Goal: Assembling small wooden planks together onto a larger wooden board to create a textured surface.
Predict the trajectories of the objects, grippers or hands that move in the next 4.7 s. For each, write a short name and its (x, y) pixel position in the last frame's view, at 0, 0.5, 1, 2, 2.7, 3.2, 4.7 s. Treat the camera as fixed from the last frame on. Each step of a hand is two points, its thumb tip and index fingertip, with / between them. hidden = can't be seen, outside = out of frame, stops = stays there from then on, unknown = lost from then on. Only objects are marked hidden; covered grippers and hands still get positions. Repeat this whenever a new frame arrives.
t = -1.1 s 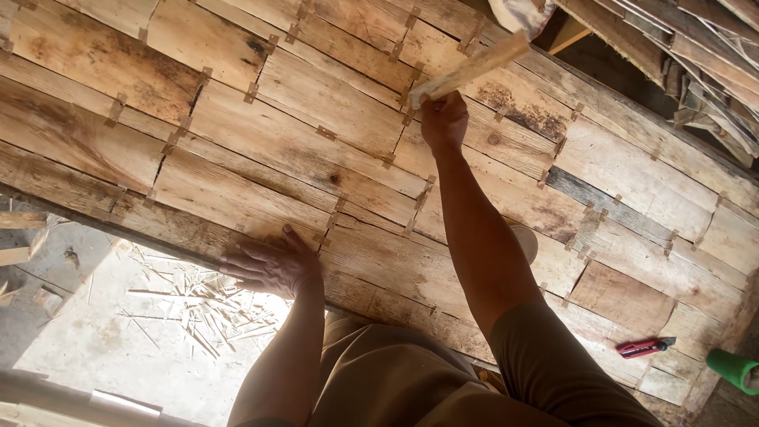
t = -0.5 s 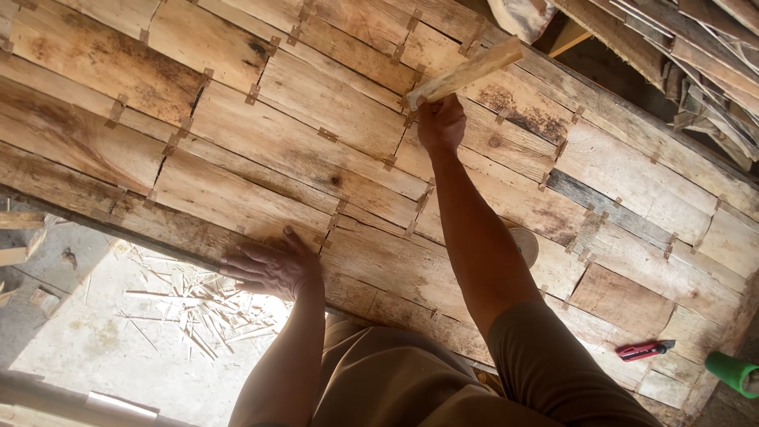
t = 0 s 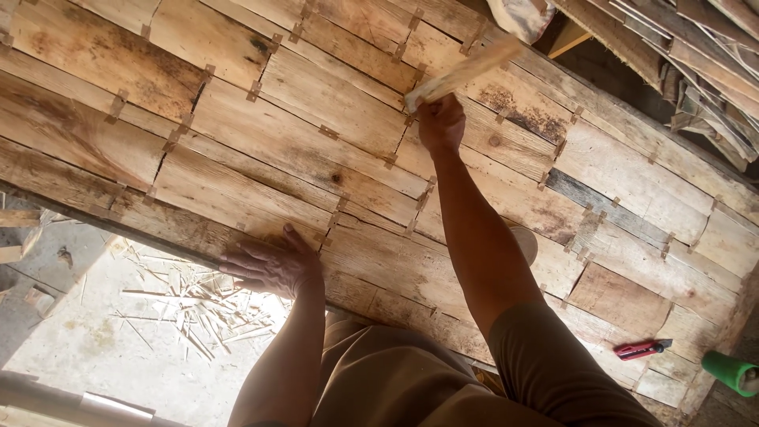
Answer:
flat wooden stick: (464, 74) (458, 74) (474, 77) (451, 97) (463, 114) (478, 155) (480, 174)
right hand: (419, 98)/(426, 98) (416, 104)/(426, 101) (430, 105)/(437, 97) (419, 134)/(418, 121) (421, 140)/(430, 142) (442, 181)/(446, 175) (438, 191)/(446, 190)

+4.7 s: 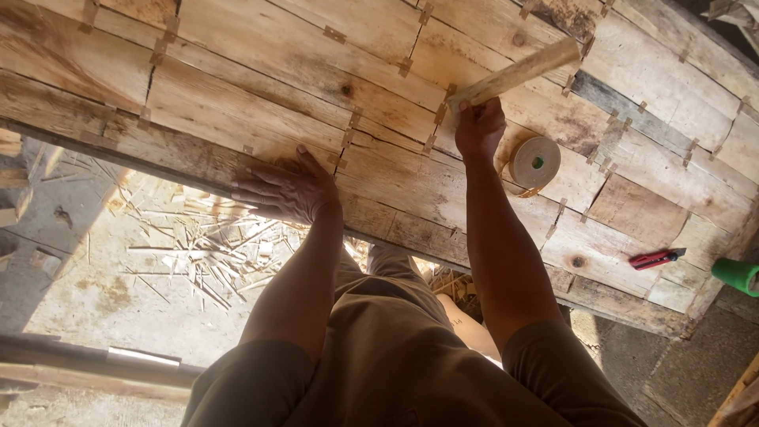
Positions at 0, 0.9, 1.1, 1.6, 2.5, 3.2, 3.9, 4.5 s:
flat wooden stick: (515, 75) (540, 221) (510, 228) (509, 281) (635, 237) (625, 212) stops
red utility knife: (656, 257) (656, 257) (656, 257) (656, 257) (656, 257) (656, 257) (645, 234) (622, 222)
left hand: (299, 146)/(240, 166) (310, 169)/(261, 166) (327, 192)/(286, 164) (317, 258)/(300, 221) (429, 243)/(423, 238) (466, 254)/(450, 230) (471, 255)/(453, 232) (482, 257)/(469, 234)
right hand: (463, 104)/(473, 101) (486, 212)/(490, 212) (468, 223)/(469, 220) (464, 276)/(458, 278) (580, 248)/(583, 247) (596, 231)/(599, 221) (620, 228)/(641, 231) (597, 218)/(616, 215)

